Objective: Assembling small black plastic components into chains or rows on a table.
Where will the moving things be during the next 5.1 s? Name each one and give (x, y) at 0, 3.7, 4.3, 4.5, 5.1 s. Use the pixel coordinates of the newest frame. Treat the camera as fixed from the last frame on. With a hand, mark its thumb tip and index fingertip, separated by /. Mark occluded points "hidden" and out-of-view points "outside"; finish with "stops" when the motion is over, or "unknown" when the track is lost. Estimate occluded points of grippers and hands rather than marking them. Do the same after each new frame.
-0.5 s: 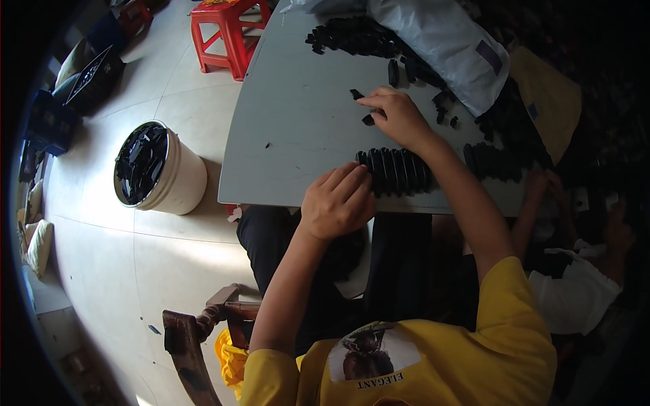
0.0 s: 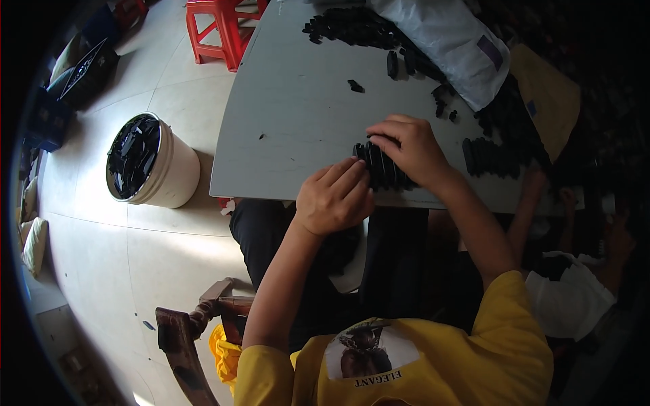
white plastic rod: hidden (398, 115) (398, 107) (403, 109) (407, 80)
short row of black plastic parts: (386, 166) (358, 141) stops
left hand: (365, 187)/(365, 175) (378, 173)/(385, 138) (379, 174)/(387, 140) (378, 172)/(387, 138) (375, 175)/(379, 143)
right hand: (374, 135)/(371, 128) (429, 173)/(422, 144) (427, 169)/(419, 135) (431, 167)/(427, 127) (428, 164)/(426, 121)

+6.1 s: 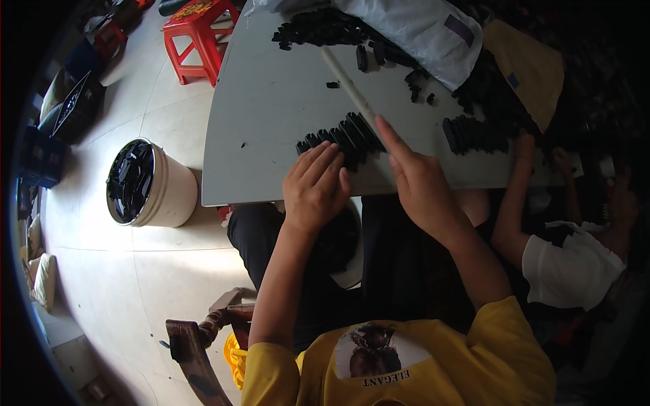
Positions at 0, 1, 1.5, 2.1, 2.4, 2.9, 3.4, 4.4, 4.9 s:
white plastic rod: (350, 88) (325, 107) (316, 98) (391, 114) (382, 136) (378, 129) (395, 177) hidden hidden
short row of black plastic parts: (340, 140) (340, 146) (341, 145) (348, 141) (348, 142) (345, 141) (364, 191) hidden hidden
left hand: (344, 167)/(343, 156) (317, 185)/(319, 170) (314, 188)/(318, 169) (318, 182)/(319, 155) (345, 161)/(339, 124) (346, 165)/(340, 125) (354, 221)/(352, 180) (320, 171)/(324, 141) (440, 164)/(461, 142)
right hand: (389, 162)/(377, 120) (374, 169)/(358, 125) (364, 167)/(350, 124) (417, 171)/(411, 137) (412, 181)/(403, 152) (404, 183)/(395, 154) (418, 219)/(409, 195) (409, 301)/(410, 297) (388, 269)/(392, 271)

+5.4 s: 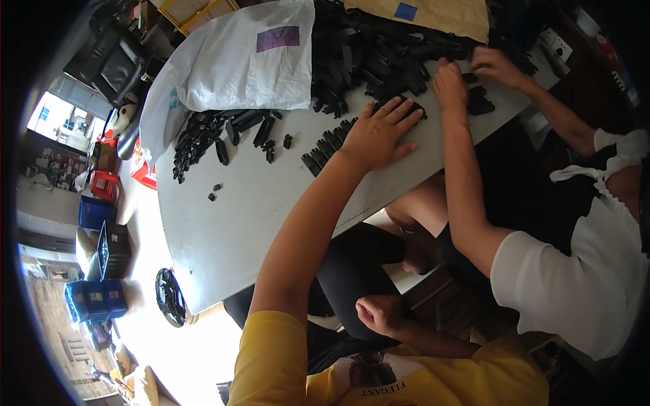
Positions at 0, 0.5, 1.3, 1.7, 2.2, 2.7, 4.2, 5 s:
white plastic rod: hidden hidden hidden hidden hidden hidden (388, 285) (321, 290)
long row of black plastic parts: (355, 134) (277, 203) (247, 234) (253, 231) (250, 238) (249, 236) (245, 234) (235, 241)
small black plastic clip: (212, 197) (212, 197) (212, 197) (212, 197) (212, 193) (245, 174) hidden hidden
small black plastic clip: (217, 187) (217, 187) (217, 187) (217, 187) (216, 189) (251, 169) hidden hidden
left hand: (413, 147)/(419, 111) (328, 214)/(330, 171) (320, 256)/(315, 216) (321, 249)/(312, 216) (321, 250)/(312, 218) (317, 251)/(308, 219) (292, 244)/(291, 215) (268, 290)/(306, 258)
right hand: (358, 306)/(362, 307) (363, 304)/(364, 306) (363, 287)/(361, 286) (304, 138)/(296, 118) (227, 188)/(218, 182) (257, 163)/(251, 155) (399, 319)/(401, 313) (354, 340)/(349, 340)

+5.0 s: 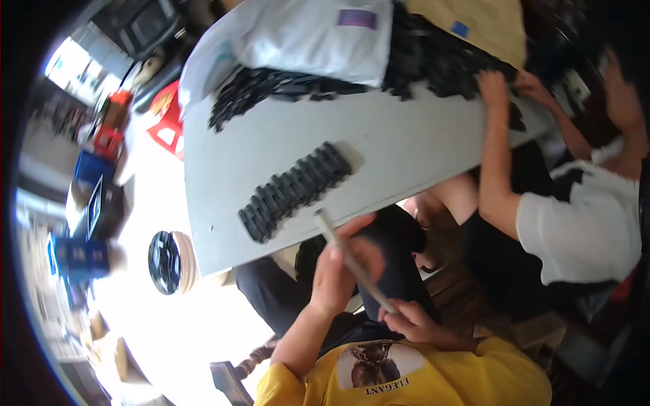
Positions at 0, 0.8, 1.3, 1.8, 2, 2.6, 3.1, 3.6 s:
white plastic rod: (355, 264) (389, 245) (381, 250) (372, 255) (357, 260) (351, 259) stops
long row of black plastic parts: (296, 191) (282, 200) (288, 196) (292, 192) (280, 199) stops
left hand: (330, 244)/(364, 219) (349, 203)/(333, 167) (301, 212)/(265, 178) (287, 225)/(253, 188) (281, 227)/(250, 187) (281, 223)/(253, 187) (282, 224)/(254, 189) (276, 222)/(254, 195)
right hand: (385, 317)/(379, 318) (404, 291)/(408, 299) (398, 292)/(406, 298) (392, 293)/(397, 298) (384, 294)/(389, 296) (379, 295)/(382, 295) stops

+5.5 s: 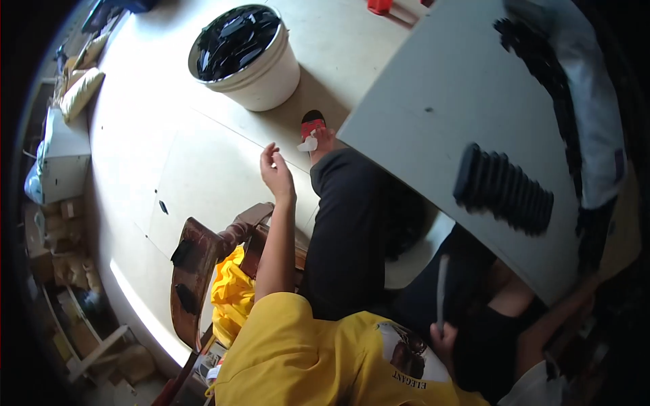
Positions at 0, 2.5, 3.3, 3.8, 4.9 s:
white plastic rod: (442, 292) hidden (397, 268) (399, 266) (562, 229)
left hand: (275, 152)/(273, 142) (310, 141)/(309, 136) (442, 120)/(453, 132) (458, 120)/(467, 137) (515, 240)/(539, 227)
right hand: (431, 326)/(434, 336) (412, 348)/(414, 347) (407, 310)/(408, 317) (405, 304)/(404, 308) (527, 288)/(547, 270)

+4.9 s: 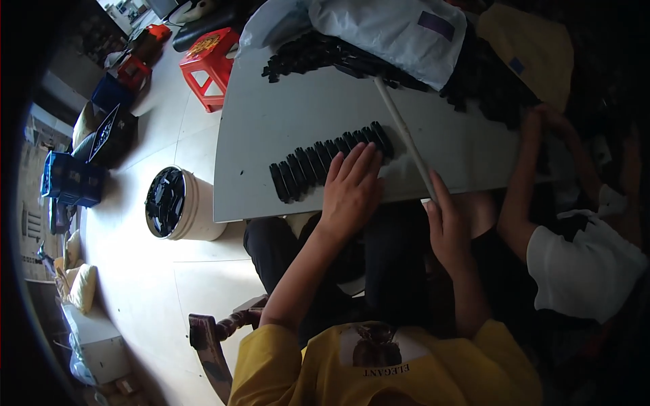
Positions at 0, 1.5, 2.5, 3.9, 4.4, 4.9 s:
white plastic rod: (404, 137) (361, 126) (354, 100) (327, 135) (321, 103) (311, 109)
left hand: (377, 186)/(381, 159) (371, 175)/(367, 157) (352, 178)/(350, 165) (322, 190)/(318, 160) (315, 189)/(311, 163) (310, 188)/(306, 167)
right hand: (430, 203)/(431, 174) (397, 187)/(390, 150) (388, 185)/(387, 146) (365, 195)/(358, 160) (362, 198)/(349, 161) (356, 194)/(342, 156)

